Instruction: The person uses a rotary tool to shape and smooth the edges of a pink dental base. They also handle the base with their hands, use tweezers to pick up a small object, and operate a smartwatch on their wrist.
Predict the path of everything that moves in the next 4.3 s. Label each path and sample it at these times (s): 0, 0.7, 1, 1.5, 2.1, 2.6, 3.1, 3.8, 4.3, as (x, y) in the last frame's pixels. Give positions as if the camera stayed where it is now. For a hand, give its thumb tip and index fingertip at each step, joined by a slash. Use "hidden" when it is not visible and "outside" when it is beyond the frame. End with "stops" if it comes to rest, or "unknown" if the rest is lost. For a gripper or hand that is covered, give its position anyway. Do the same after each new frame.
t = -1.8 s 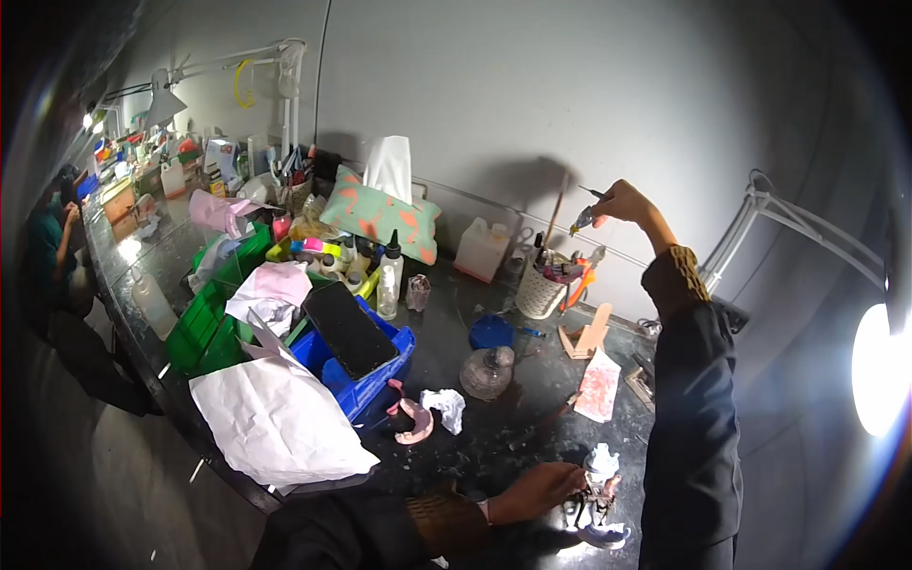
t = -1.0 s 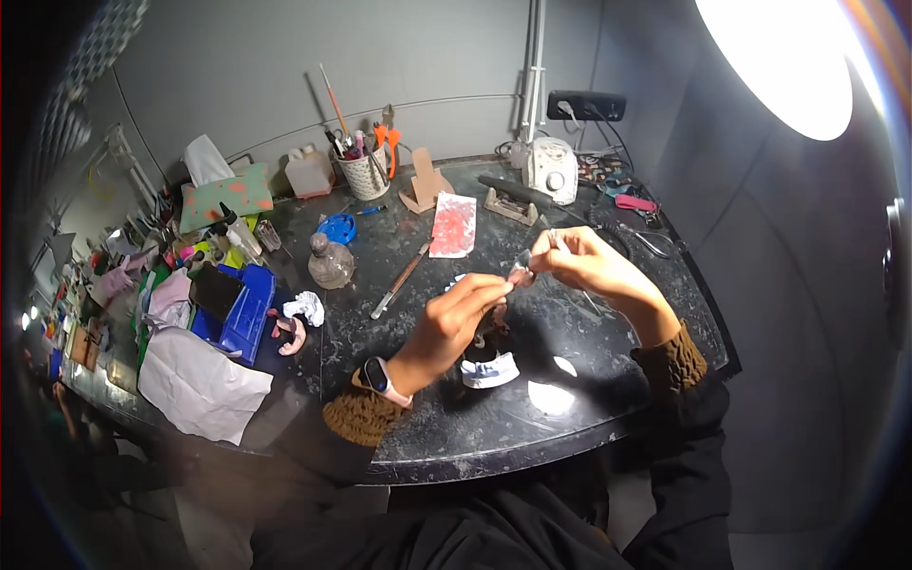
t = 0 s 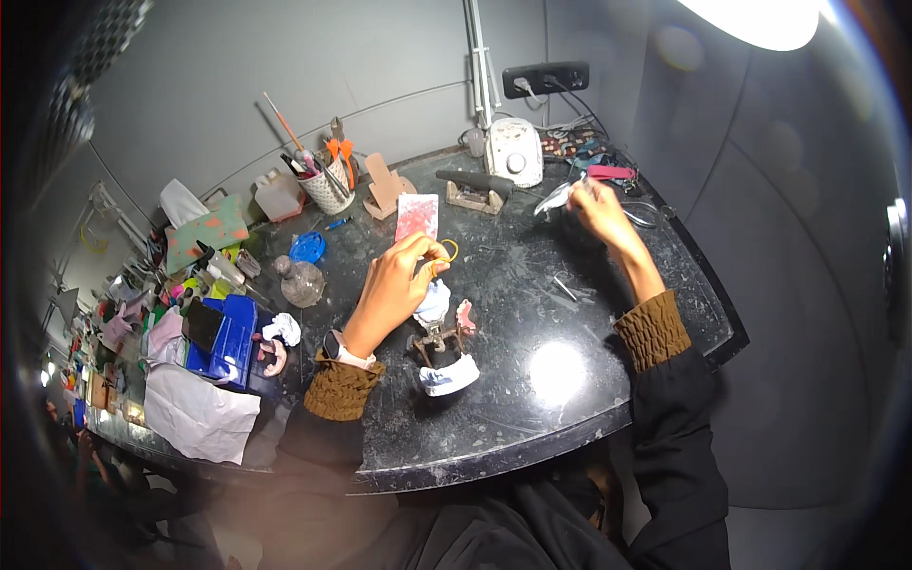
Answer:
metal scalpel handle: hidden (532, 230) (522, 234) (516, 259) (545, 236) (542, 235) (524, 250) (526, 244) (519, 252)
foil blade packet: (554, 199) (500, 262) (486, 260) (471, 258) (470, 249) (468, 250) (476, 276) (466, 257) (464, 258)
yellow rubber band: (447, 249) (456, 267) (460, 274) (466, 285) stops
yellow rubber band: (447, 252) (453, 272) (455, 281) (459, 295) stops
left hand: (443, 259)/(438, 256) (475, 271)/(471, 259) (474, 269)/(473, 263) (464, 263)/(457, 256) (448, 248)/(441, 227) (462, 267)/(455, 240) (447, 279)/(450, 261) (458, 271)/(453, 261) (466, 272)/(452, 256)
right hand: (571, 185)/(568, 196) (512, 245)/(513, 244) (501, 246)/(503, 243) (483, 262)/(483, 255) (495, 246)/(492, 235) (492, 250)/(488, 237) (483, 267)/(474, 262) (483, 262)/(480, 250) (481, 264)/(480, 253)

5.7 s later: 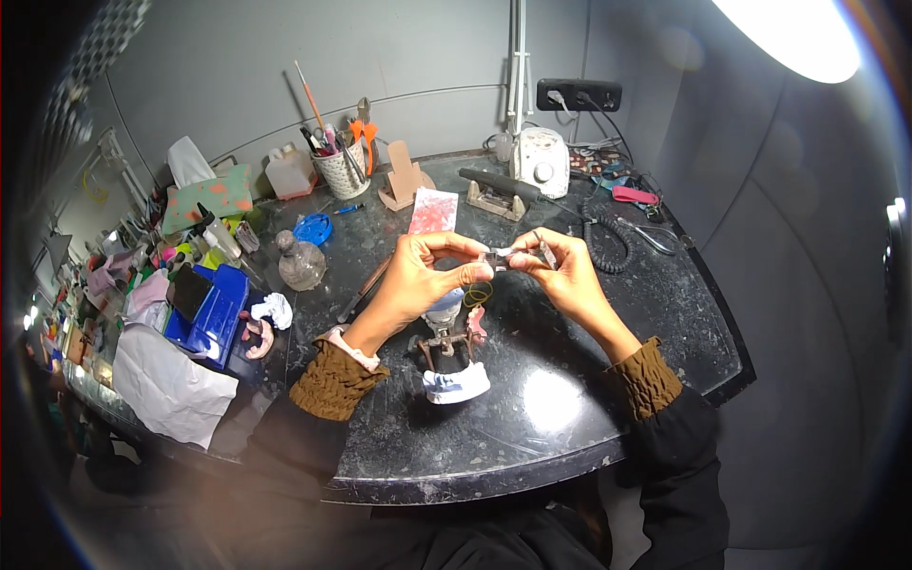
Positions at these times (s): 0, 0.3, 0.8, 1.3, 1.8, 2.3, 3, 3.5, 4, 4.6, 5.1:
metal scalpel handle: (547, 254) (542, 263) (539, 260) (541, 259) (548, 259) (552, 255) (565, 253) (582, 268) (605, 287) (608, 299) (596, 315)
foil blade packet: (497, 258) (495, 261) (490, 262) (490, 249) (485, 247) (492, 257) (489, 231) (526, 259) (539, 270) (537, 269) (515, 270)
left hand: (485, 266)/(484, 254) (484, 268)/(475, 253) (490, 275)/(484, 263) (473, 244)/(468, 234) (474, 245)/(466, 208) (485, 249)/(474, 210) (462, 222)/(460, 202) (508, 276)/(502, 231) (518, 294)/(513, 247) (517, 304)/(518, 284) (503, 292)/(498, 271)
right hand: (511, 257)/(513, 254) (507, 258)/(505, 252) (498, 270)/(490, 264) (508, 254)/(508, 252) (508, 251)/(511, 248) (509, 263)/(506, 261) (511, 254)/(507, 244) (535, 252)/(527, 246) (552, 254)/(544, 263) (552, 251)/(548, 256) (531, 269)/(534, 253)

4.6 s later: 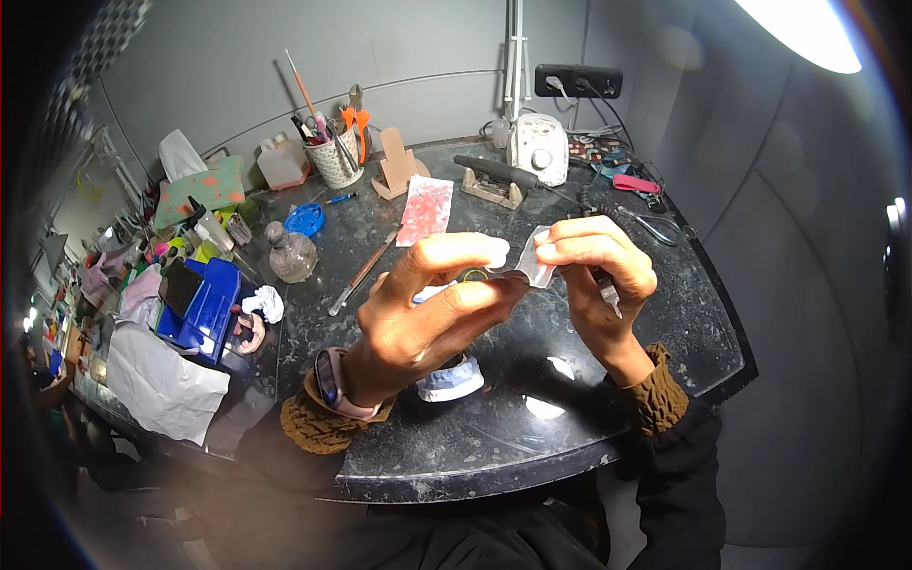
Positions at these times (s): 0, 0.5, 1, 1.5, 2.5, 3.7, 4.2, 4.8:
metal scalpel handle: (608, 294) (595, 310) (592, 306) (590, 299) (578, 311) (577, 283) (606, 255) (605, 263)
foil blade packet: (532, 261) (508, 262) (510, 241) (506, 246) (506, 256) (500, 249) (511, 219) (519, 242)
left hand: (511, 298)/(511, 277) (496, 286)/(490, 262) (490, 262)/(486, 238) (485, 266)/(482, 244) (478, 269)/(484, 247) (464, 259)/(457, 242) (465, 247)/(450, 235) (491, 272)/(488, 244)
right hand: (549, 241)/(544, 247) (527, 260)/(529, 244) (527, 251)/(532, 235) (523, 254)/(529, 240) (528, 249)/(521, 238) (532, 240)/(535, 226) (565, 211)/(566, 202) (555, 222)/(557, 217)

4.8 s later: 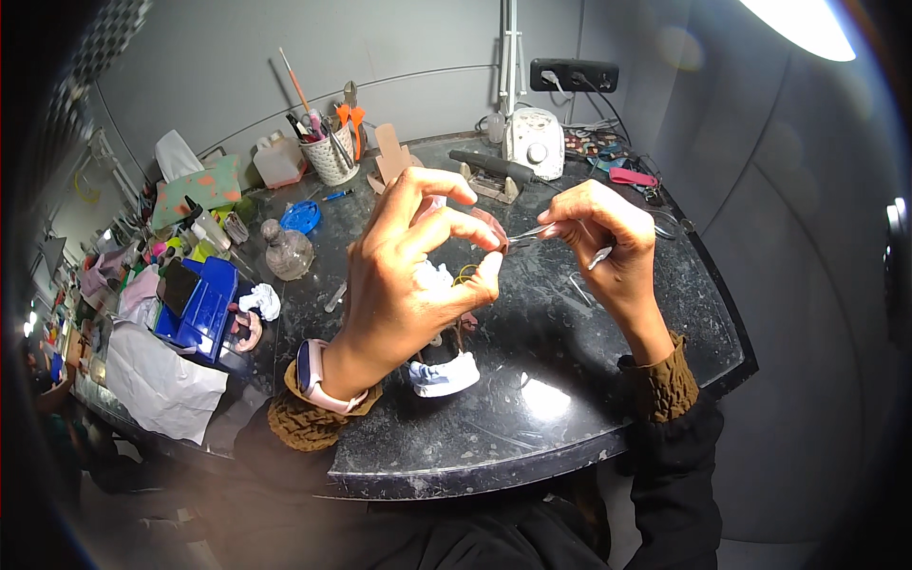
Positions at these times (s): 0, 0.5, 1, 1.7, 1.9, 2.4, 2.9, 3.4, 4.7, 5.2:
metal scalpel handle: (600, 256) (588, 281) (584, 282) (596, 266) (594, 271) (584, 279) (606, 253) (586, 268) (505, 240) (526, 245)
foil blade packet: (513, 235) (507, 247) (499, 248) (508, 232) (506, 237) (500, 244) (509, 213) (500, 234) (527, 306) (527, 306)
small scalpel blade: hidden hidden hidden hidden hidden hidden hidden hidden (466, 243) (487, 309)
left hand: (485, 266)/(481, 238) (479, 265)/(462, 247) (467, 260)/(456, 252) (478, 256)/(471, 237) (478, 254)/(471, 236) (469, 253)/(459, 241) (470, 243)/(453, 225) (476, 248)/(460, 233) (444, 239)/(436, 244) (465, 298)/(459, 292)
right hand: (549, 216)/(551, 210) (541, 227)/(544, 220) (532, 238)/(536, 225) (548, 225)/(550, 210) (544, 225)/(547, 211) (531, 236)/(535, 226) (561, 212)/(564, 202) (538, 232)/(542, 217) (515, 240)/(516, 233) (532, 250)/(539, 242)

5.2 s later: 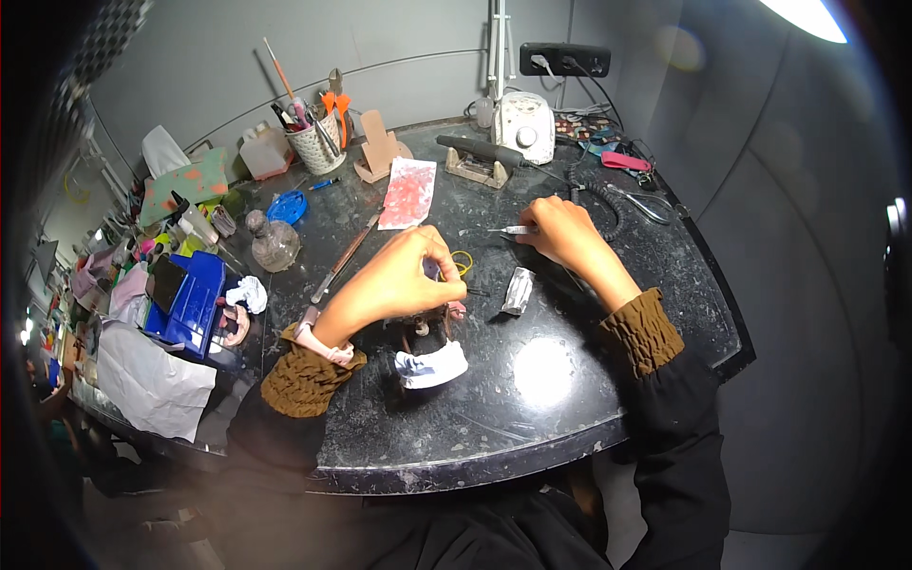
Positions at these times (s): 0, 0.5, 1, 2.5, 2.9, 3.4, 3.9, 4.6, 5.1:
metal scalpel handle: (517, 229) (505, 238) (508, 228) (481, 270) (518, 235) (463, 231) (485, 219) (470, 224) (468, 229)
small scalpel blade: (476, 295) (470, 269) (465, 243) hidden (438, 247) (442, 219) (450, 221) (443, 213) (449, 222)
left hand: (454, 284)/(447, 278) (455, 302)/(448, 294) (438, 243)/(436, 243) (391, 212)/(386, 218) (441, 244)/(427, 242) (416, 179)/(435, 196) (452, 209)/(455, 208) (440, 196)/(434, 199) (445, 210)/(440, 209)
right hand: (523, 234)/(530, 227) (518, 238)/(526, 231) (509, 231)/(514, 222) (491, 269)/(485, 258) (486, 255)/(472, 234) (487, 236)/(487, 241) (492, 211)/(483, 226) (487, 220)/(482, 246) (482, 227)/(477, 244)

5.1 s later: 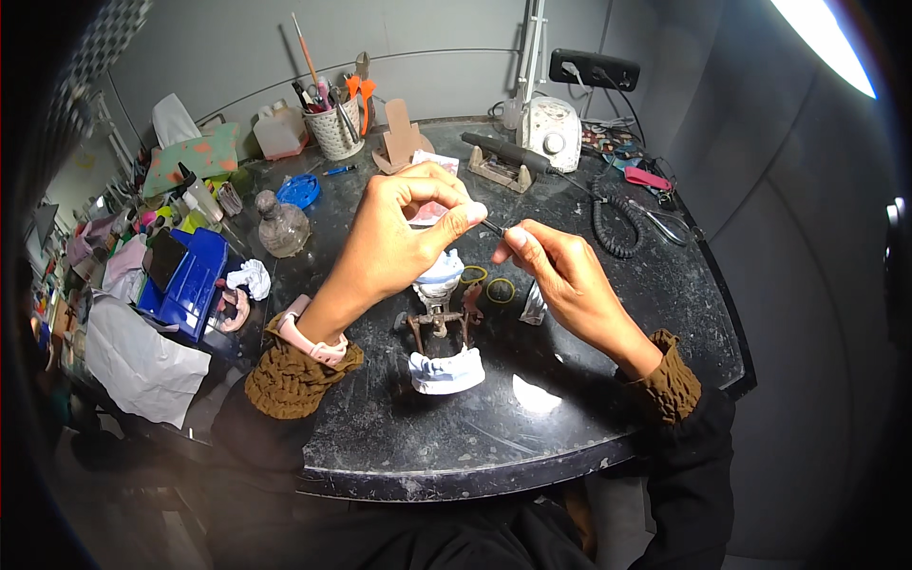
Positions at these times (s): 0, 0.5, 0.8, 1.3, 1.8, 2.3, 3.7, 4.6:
metal scalpel handle: (507, 235) (513, 269) (502, 273) stops
foil blade packet: (533, 304) (533, 304) (533, 304) (533, 304) (548, 241) (523, 241) (495, 244) (505, 237)
yellow rubber band: (500, 289) (500, 289) (498, 291) (533, 261) (544, 228) (530, 208) (537, 215) (527, 224)
small scalpel blade: (492, 227) (489, 265) (495, 271) stops
left hand: (478, 212)/(472, 209) (451, 161)/(429, 137) (438, 157)/(436, 141) (451, 169)/(464, 181) (486, 250)/(509, 232) (492, 261)/(490, 245) (489, 241)/(499, 229) (495, 241)/(494, 227)
right hand: (512, 233)/(503, 250) (532, 270)/(534, 263) (513, 297)/(513, 292) (553, 281)/(535, 275) (536, 242)/(522, 246) (508, 250)/(516, 218) (520, 230)/(517, 205) (514, 242)/(508, 232)

